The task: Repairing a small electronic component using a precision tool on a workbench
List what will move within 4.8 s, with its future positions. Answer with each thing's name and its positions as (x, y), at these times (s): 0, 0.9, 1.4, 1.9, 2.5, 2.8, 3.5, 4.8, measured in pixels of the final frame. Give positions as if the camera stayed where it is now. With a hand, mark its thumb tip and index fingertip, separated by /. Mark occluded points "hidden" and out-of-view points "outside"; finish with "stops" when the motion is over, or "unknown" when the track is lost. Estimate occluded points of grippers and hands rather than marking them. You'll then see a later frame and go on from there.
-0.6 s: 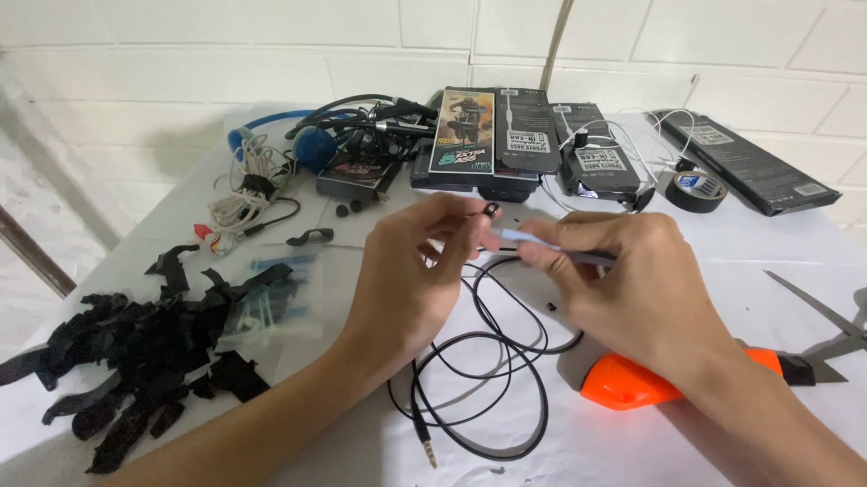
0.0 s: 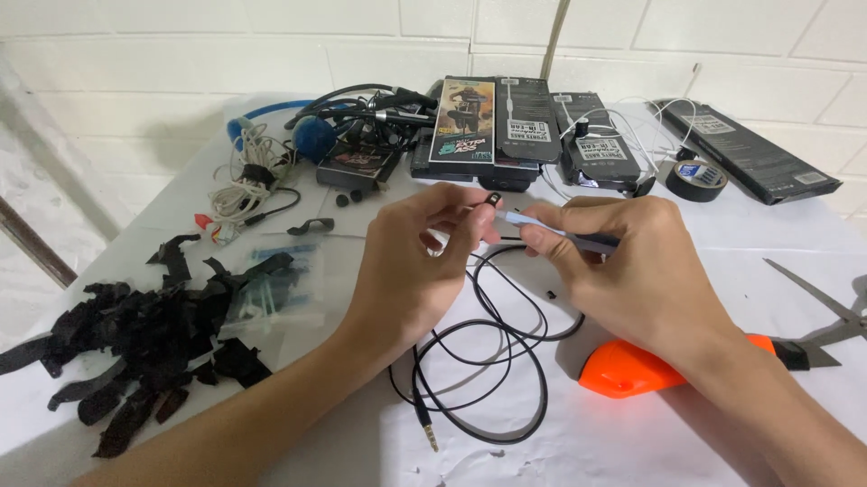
light blue precision knife: (555, 233) (549, 233) (551, 222) (551, 222) (544, 225) (550, 228) (551, 224) (561, 215)
left hand: (489, 208)/(497, 218) (481, 212)/(493, 217) (481, 208)/(483, 203) (483, 217)/(493, 212) (474, 208)/(487, 211) (480, 219)/(490, 216) (483, 218)/(494, 209) (471, 220)/(489, 203)
right hand: (529, 235)/(517, 213) (524, 238)/(518, 213) (529, 230)/(529, 210) (531, 233)/(530, 208) (528, 235)/(528, 260) (532, 234)/(528, 252) (535, 223)/(532, 258) (546, 214)/(544, 233)

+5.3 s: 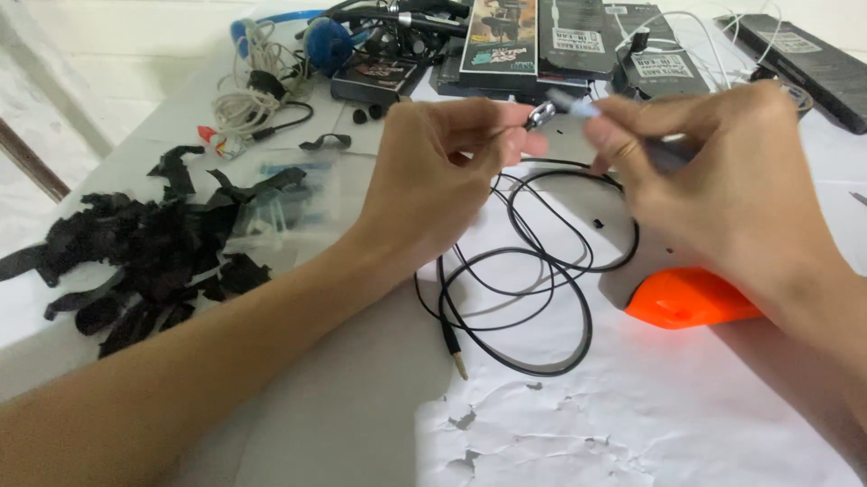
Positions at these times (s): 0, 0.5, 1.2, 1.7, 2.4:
light blue precision knife: (620, 124) (604, 144) (618, 130) (620, 130) (599, 148)
right hand: (598, 129)/(592, 138) (576, 151)/(573, 166) (598, 137)/(589, 163) (603, 142)/(597, 133) (577, 160)/(569, 158)

